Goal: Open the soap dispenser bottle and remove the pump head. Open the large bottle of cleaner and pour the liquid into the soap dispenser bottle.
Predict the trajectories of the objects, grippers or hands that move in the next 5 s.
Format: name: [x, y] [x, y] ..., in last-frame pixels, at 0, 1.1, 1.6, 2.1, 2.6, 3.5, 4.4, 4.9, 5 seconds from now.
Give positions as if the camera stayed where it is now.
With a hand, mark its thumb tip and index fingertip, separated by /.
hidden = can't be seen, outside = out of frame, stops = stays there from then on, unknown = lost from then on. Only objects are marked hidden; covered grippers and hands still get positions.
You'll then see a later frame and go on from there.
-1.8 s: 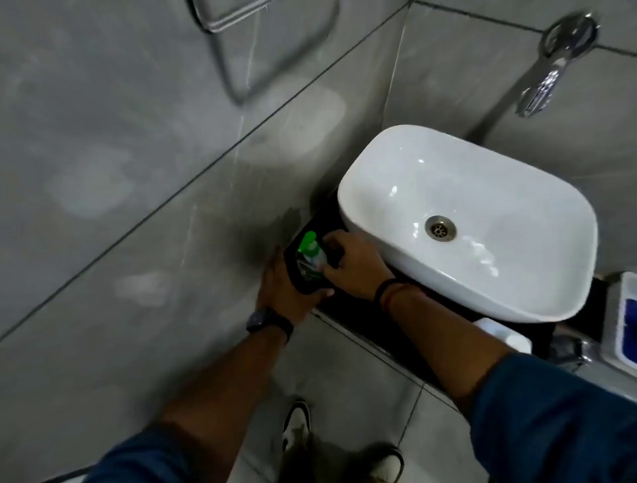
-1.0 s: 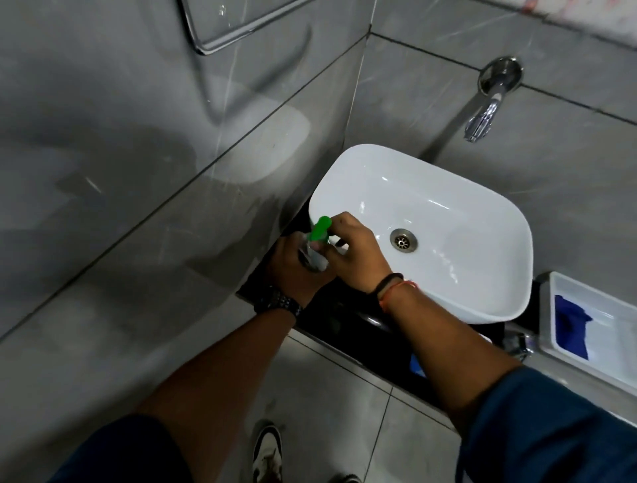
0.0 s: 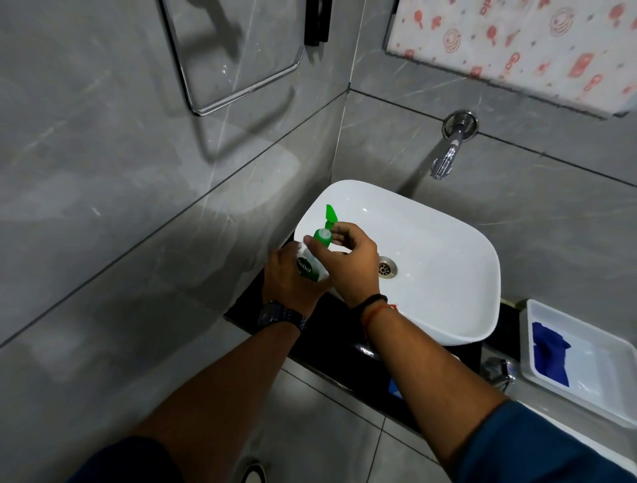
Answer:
small clear soap dispenser bottle: [312, 263] [315, 251] [312, 251] [309, 248] [275, 259] [271, 287] [271, 293] stops
green pump head with tube: [324, 233] [329, 224] [325, 221] [352, 174] [335, 236] [317, 323] stops
large bottle of blue cleaner: [396, 388] [396, 388] [396, 388] [396, 388] [396, 388] [396, 388] [396, 388] [433, 379] [432, 378]
left hand: [332, 261]/[307, 252] [333, 261]/[311, 237] [326, 254]/[306, 237] [335, 260]/[298, 233] [308, 268]/[264, 250] [297, 297]/[265, 273] [430, 341]/[404, 297] [450, 373]/[452, 344] [449, 370]/[449, 346]
right hand: [310, 237]/[325, 229] [320, 230]/[332, 219] [316, 228]/[327, 220] [344, 175]/[355, 167] [324, 243]/[339, 235] [310, 336]/[324, 316] [492, 344]/[500, 326] [413, 394]/[439, 356] [413, 391]/[439, 354]

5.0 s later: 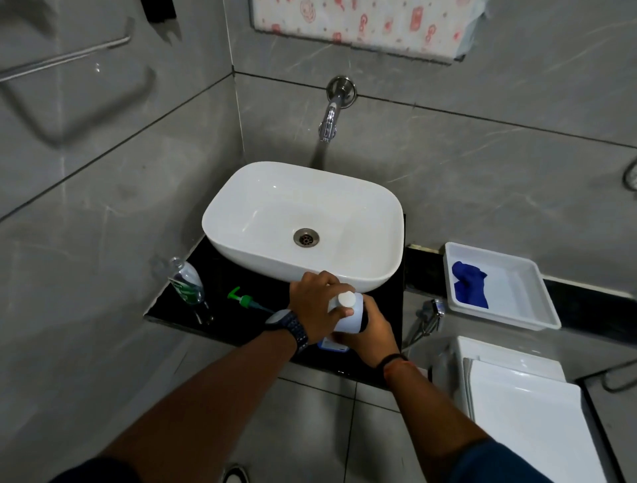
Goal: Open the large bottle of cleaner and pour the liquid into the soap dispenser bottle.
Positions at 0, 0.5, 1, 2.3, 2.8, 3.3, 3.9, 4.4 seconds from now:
small clear soap dispenser bottle: [186, 283] [186, 283] [186, 283] [186, 283] [186, 283] [186, 283] [183, 278] [197, 260]
large bottle of blue cleaner: [344, 320] [344, 316] [348, 317] [356, 313] [357, 313] [356, 313] [328, 266] [310, 235]
white screw cap: [346, 299] [348, 298] [348, 296] [318, 292] [316, 325] [311, 327] stops
left hand: [352, 306]/[352, 286] [358, 311]/[342, 284] [360, 306]/[352, 286] [326, 300]/[319, 286] [318, 329]/[316, 314] [310, 323]/[294, 295] [206, 286]/[156, 269] [218, 266]/[188, 248]
right hand: [327, 335]/[347, 297] [329, 335]/[348, 299] [333, 330]/[348, 293] [350, 329]/[362, 296] [346, 331]/[363, 296] [344, 331]/[361, 295] [312, 278]/[341, 249] [291, 245]/[323, 212]

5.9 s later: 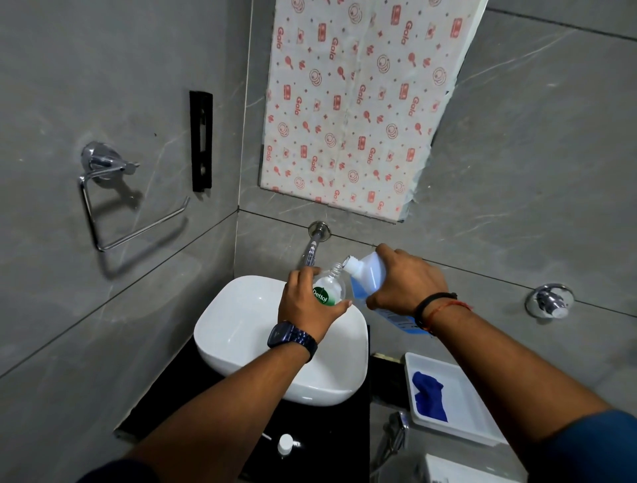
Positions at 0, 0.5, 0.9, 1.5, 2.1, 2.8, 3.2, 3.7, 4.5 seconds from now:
small clear soap dispenser bottle: [329, 289] [330, 289] [331, 290] [327, 290] [324, 287] [316, 287] [314, 285] stops
large bottle of blue cleaner: [376, 282] [374, 278] [375, 276] [371, 273] [368, 270] [360, 267] [358, 264] stops
left hand: [353, 305]/[322, 274] [353, 306]/[323, 274] [354, 306]/[324, 274] [351, 304]/[321, 273] [348, 302]/[317, 271] [342, 300]/[309, 270] [339, 299]/[307, 270] [342, 296]/[308, 269] [341, 294]/[308, 268]
right hand: [367, 303]/[378, 264] [368, 297]/[377, 255] [372, 298]/[375, 252] [372, 292]/[373, 251] [368, 290]/[368, 247] [361, 286]/[361, 245] stops

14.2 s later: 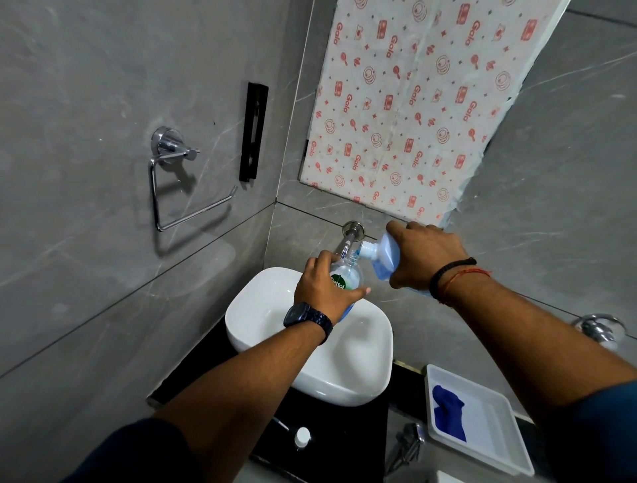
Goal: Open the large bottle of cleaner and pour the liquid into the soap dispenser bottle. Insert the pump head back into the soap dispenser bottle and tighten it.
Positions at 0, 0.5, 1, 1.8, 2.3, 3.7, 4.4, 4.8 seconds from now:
small clear soap dispenser bottle: [343, 279] [343, 280] [343, 281] [333, 280] [281, 337] [221, 368] [205, 360] [222, 353]
green pump head with tube: [282, 423] [282, 423] [282, 423] [282, 423] [282, 423] [282, 423] [228, 339] [234, 282]
large bottle of blue cleaner: [388, 256] [387, 257] [387, 258] [396, 284] [371, 367] [315, 400] stops
left hand: [372, 290]/[338, 262] [372, 289]/[338, 262] [371, 290]/[337, 263] [358, 286]/[324, 262] [304, 341]/[277, 312] [243, 376]/[221, 353] [226, 368]/[207, 348] [243, 364]/[222, 340]
right hand: [390, 280]/[391, 236] [389, 280]/[389, 236] [389, 280]/[389, 236] [375, 288]/[399, 258] [354, 376]/[371, 342] [270, 384]/[280, 372] [233, 356]/[240, 350] [257, 285]/[265, 280]

